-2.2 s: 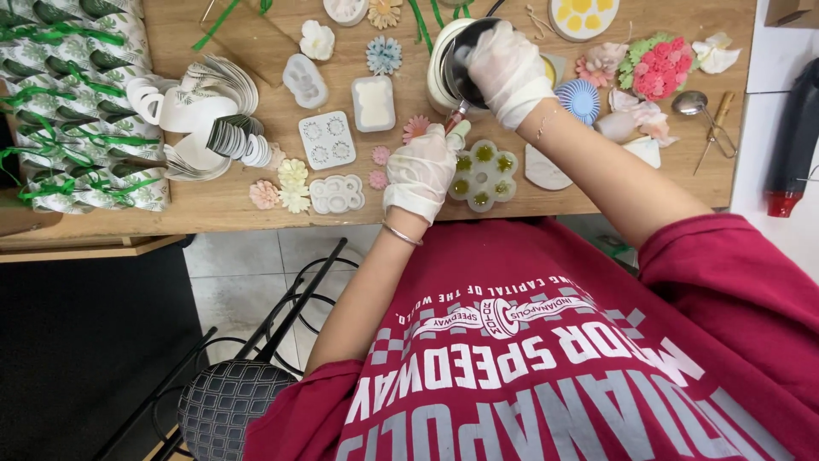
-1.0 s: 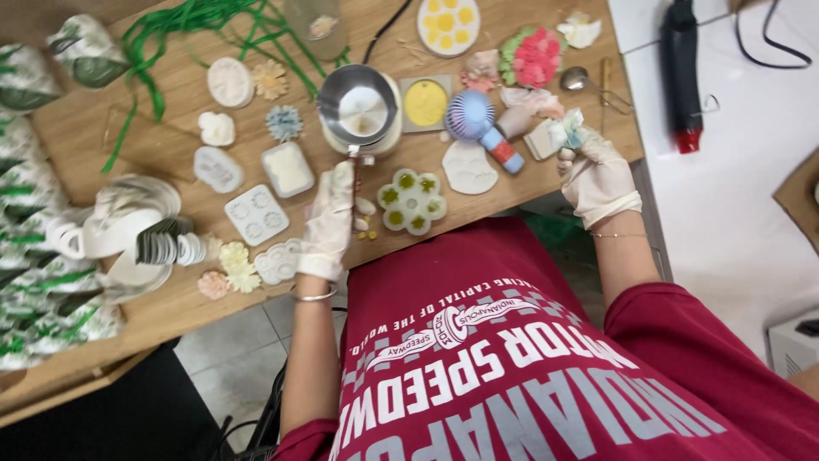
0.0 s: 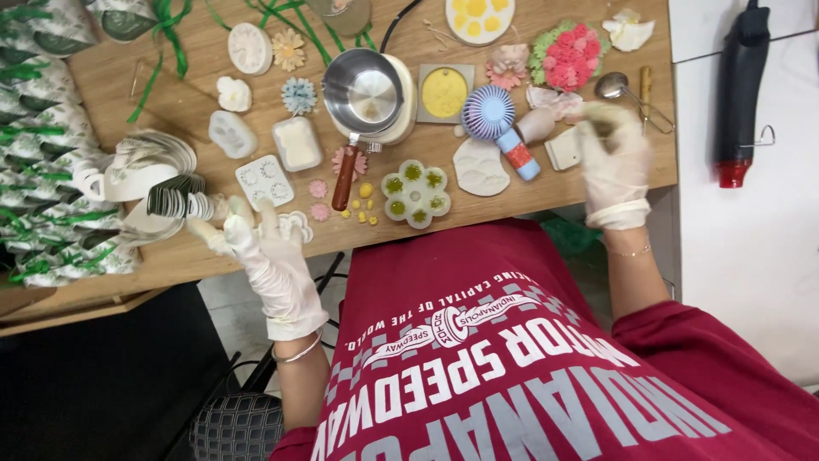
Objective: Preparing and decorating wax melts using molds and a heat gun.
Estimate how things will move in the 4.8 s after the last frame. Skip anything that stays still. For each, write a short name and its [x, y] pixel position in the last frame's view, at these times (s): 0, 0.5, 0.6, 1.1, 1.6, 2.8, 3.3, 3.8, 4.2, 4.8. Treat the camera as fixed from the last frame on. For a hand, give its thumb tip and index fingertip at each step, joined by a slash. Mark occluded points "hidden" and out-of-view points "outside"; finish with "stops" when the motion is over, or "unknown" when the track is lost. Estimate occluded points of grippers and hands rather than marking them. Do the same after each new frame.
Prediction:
crumpled stained tissue: [607, 139] [623, 125] stops
white square wax slab: [563, 150] [563, 150] [563, 150] [562, 153] [564, 147] [364, 75] stops
left hand: [244, 226]/[183, 214] [335, 207]/[266, 166] [285, 215]/[254, 169] [239, 231]/[233, 192] [228, 247]/[229, 219] [292, 299]/[309, 276] [426, 372]/[416, 352] [441, 361]/[451, 352] [404, 343]/[396, 305] [348, 308]/[357, 293]
right hand: [576, 134]/[584, 113] [407, 282]/[399, 269] [466, 206]/[461, 193] [542, 171]/[568, 132] [545, 170]/[572, 128] [359, 217]/[343, 207] [440, 287]/[402, 165] [524, 285]/[480, 261] [532, 332]/[509, 320] [574, 319]/[558, 304]

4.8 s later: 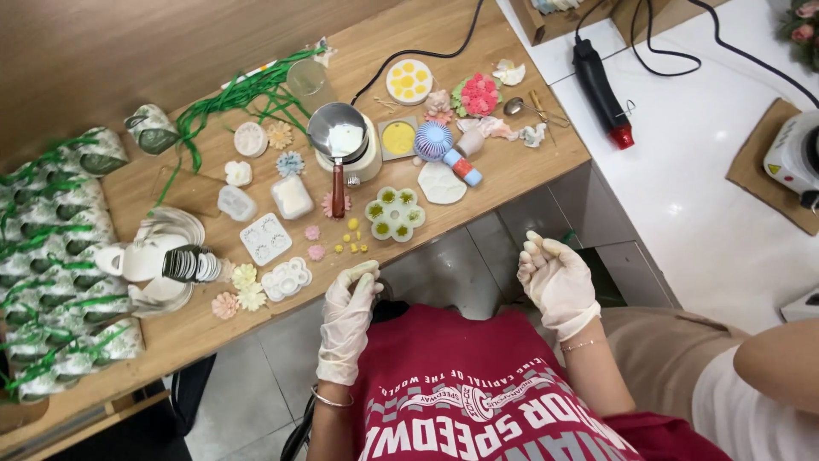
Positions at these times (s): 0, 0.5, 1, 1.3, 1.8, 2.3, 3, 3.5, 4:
metal spoon with wire handle: [527, 110] [527, 110] [527, 110] [527, 110] [529, 97] [349, 123] [345, 127] [349, 123] [357, 105]
left hand: [370, 278]/[375, 268] [302, 235]/[309, 228] [308, 228]/[312, 237] [333, 208]/[346, 221] [338, 205]/[351, 212] [328, 212]/[339, 215] [266, 248]/[277, 244] [259, 252]/[272, 255] [250, 247]/[264, 250]
right hand: [549, 242]/[533, 237] [503, 200]/[487, 194] [533, 148]/[551, 137] [544, 119]/[559, 101] [541, 103]/[554, 109] [371, 116]/[359, 110] [358, 130]/[362, 131] [359, 126]/[363, 126] [362, 113]/[363, 111]

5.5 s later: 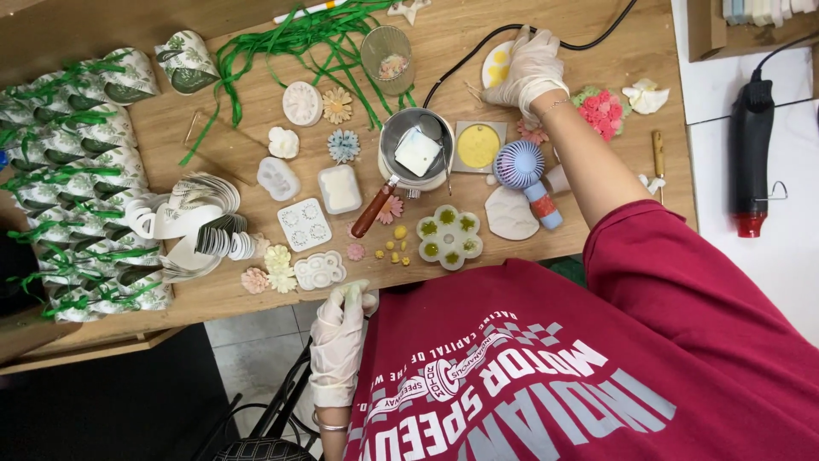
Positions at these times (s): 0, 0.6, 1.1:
round white mold with yellow wax flowers: [504, 68] [472, 120] [374, 272]
left hand: [354, 290]/[363, 286] [380, 223]/[387, 185] [347, 280]/[358, 257]
right hand: [481, 101]/[533, 26] [446, 187]/[478, 53] [460, 263]/[471, 203]

